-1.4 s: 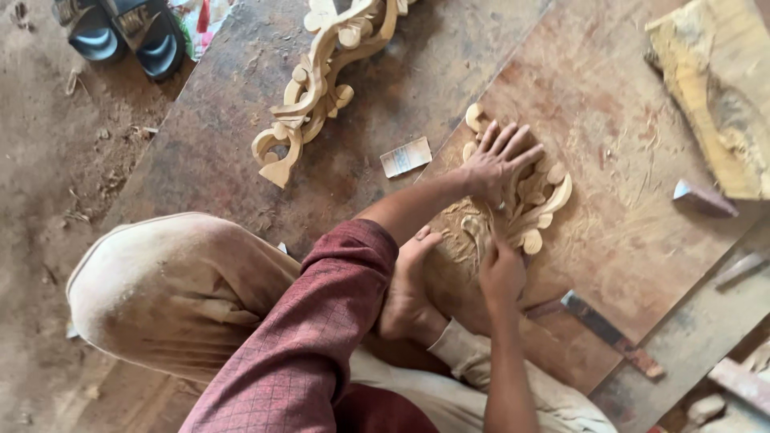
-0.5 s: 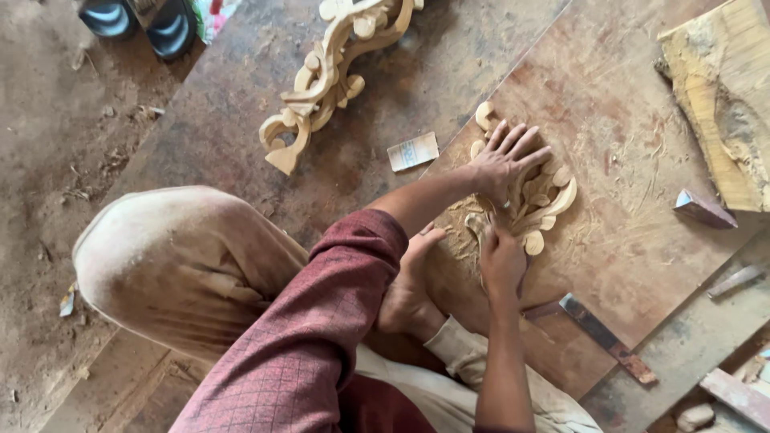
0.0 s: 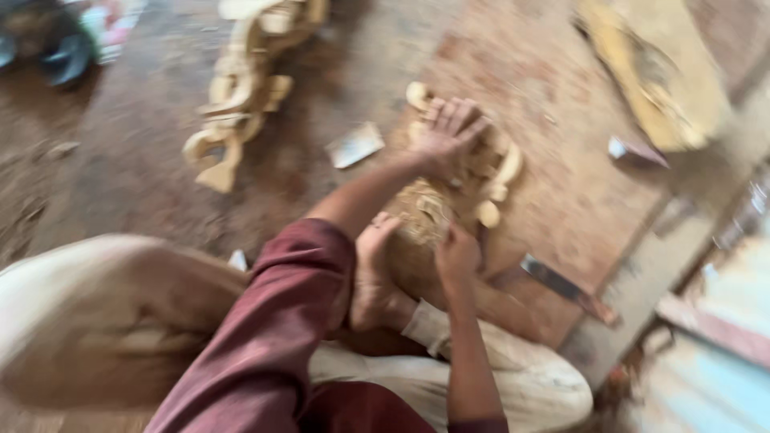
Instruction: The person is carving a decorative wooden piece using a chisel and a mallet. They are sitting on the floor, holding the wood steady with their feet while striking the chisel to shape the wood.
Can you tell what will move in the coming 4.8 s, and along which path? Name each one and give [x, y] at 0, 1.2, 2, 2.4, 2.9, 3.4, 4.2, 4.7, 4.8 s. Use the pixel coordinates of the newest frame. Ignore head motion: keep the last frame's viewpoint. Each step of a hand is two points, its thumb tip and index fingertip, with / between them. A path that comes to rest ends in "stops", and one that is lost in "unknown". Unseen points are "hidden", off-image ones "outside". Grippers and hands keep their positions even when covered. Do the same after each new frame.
carved wooden leaf ornament: [469, 178] [459, 182] [458, 182] [458, 185] [458, 187] [457, 184] [451, 179] stops
small piece of sandpaper: [448, 224] [440, 209] [428, 197] [427, 199] [420, 195] [455, 241] [460, 222] [450, 247] [455, 229]
left hand: [459, 190]/[486, 118] [450, 200]/[482, 123] [453, 202]/[458, 142] [452, 202]/[443, 156] [455, 199]/[444, 164] [448, 201]/[468, 130] [450, 210]/[472, 126] [459, 184]/[478, 122] [463, 190]/[473, 139]
right hand: [446, 219]/[448, 214] [441, 220]/[440, 205] [430, 213]/[425, 192] [425, 216]/[422, 194] [416, 214]/[416, 197] [448, 255]/[456, 236] [448, 246]/[453, 231] [444, 249]/[449, 236] [443, 251]/[445, 250]

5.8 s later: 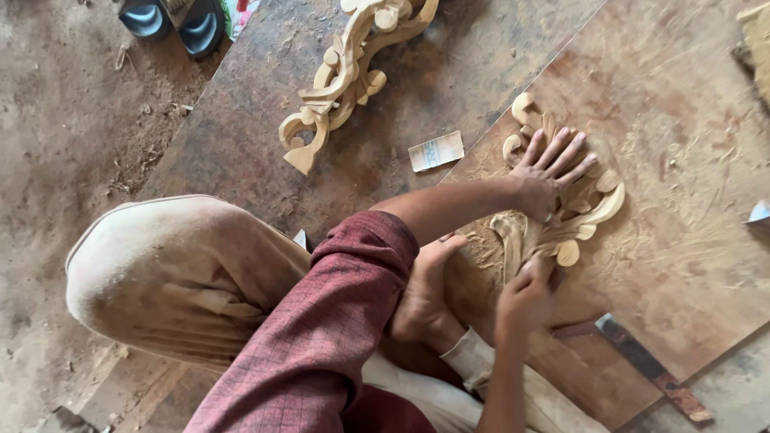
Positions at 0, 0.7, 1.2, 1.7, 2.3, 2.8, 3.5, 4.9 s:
carved wooden leaf ornament: [551, 207] [552, 207] [553, 208] [553, 209] [553, 208] [553, 208] [552, 209] [532, 225]
small piece of sandpaper: [541, 254] [542, 252] [522, 277] [542, 255] [520, 274] [543, 251] [545, 250] [531, 268]
left hand: [552, 218]/[593, 155] [553, 221]/[593, 155] [554, 214]/[599, 153] [547, 231]/[597, 154] [548, 230]/[596, 154] [548, 227]/[596, 155] [551, 231]/[595, 155] [542, 237]/[530, 219]

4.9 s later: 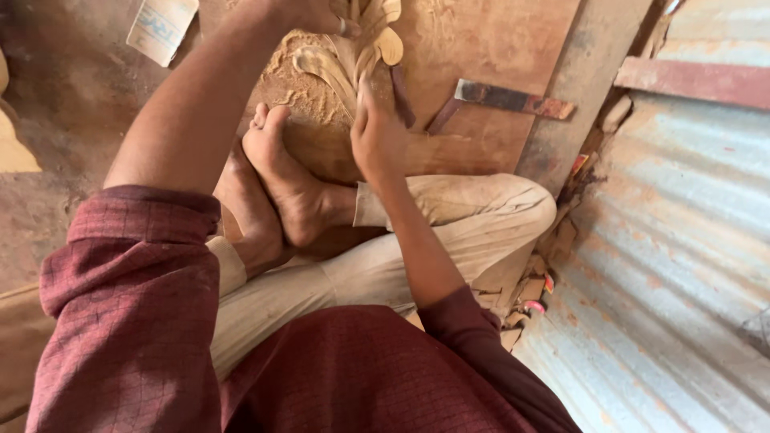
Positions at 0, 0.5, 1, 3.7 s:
carved wooden leaf ornament: [346, 26] [344, 18] [341, 9] [347, 25]
right hand: [362, 93]/[364, 70] [361, 93]/[362, 71] [353, 96]/[353, 77] [436, 137]/[436, 113]

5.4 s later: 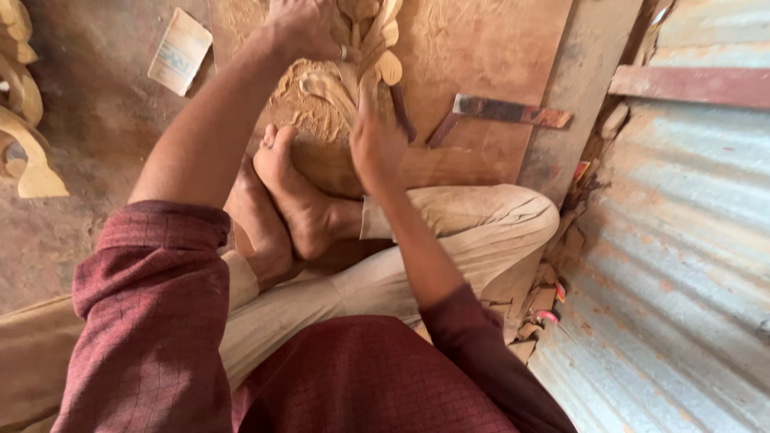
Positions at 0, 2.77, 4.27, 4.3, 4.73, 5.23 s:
small piece of sandpaper: [368, 79] [368, 82] [368, 73] [367, 86] [365, 123] [370, 72]

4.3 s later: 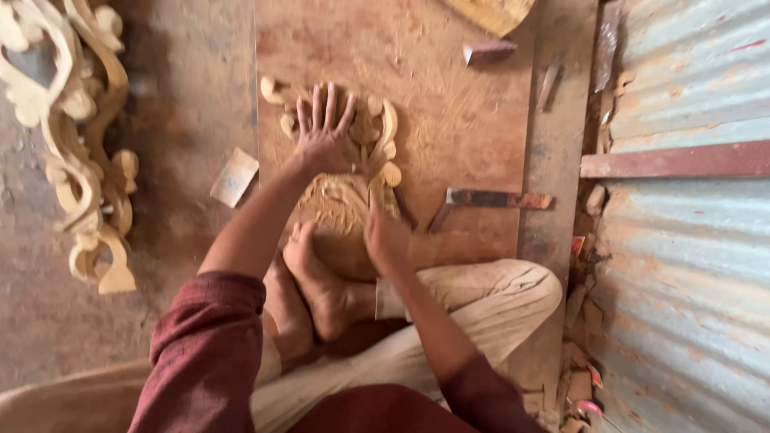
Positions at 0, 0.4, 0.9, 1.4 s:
small piece of sandpaper: [377, 188] [377, 216] [379, 177] [383, 199]
left hand: [365, 178]/[349, 94] [370, 179]/[350, 95] [374, 143]/[354, 88] [370, 139]/[360, 83]

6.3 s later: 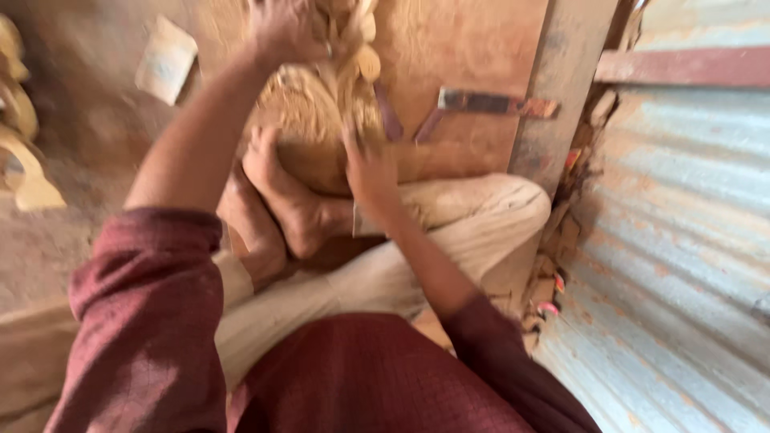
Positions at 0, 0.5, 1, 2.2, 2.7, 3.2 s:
carved wooden leaf ornament: [330, 38] [327, 36] [325, 33] [295, 68] [298, 72] [300, 76]
small piece of sandpaper: [353, 123] [350, 115] [347, 98] [342, 105] [340, 99] [345, 108]
right hand: [357, 149]/[350, 109] [353, 138]/[345, 100] [342, 126]/[342, 92] [341, 123]/[344, 89] [343, 130]/[344, 90] [343, 133]/[345, 99]

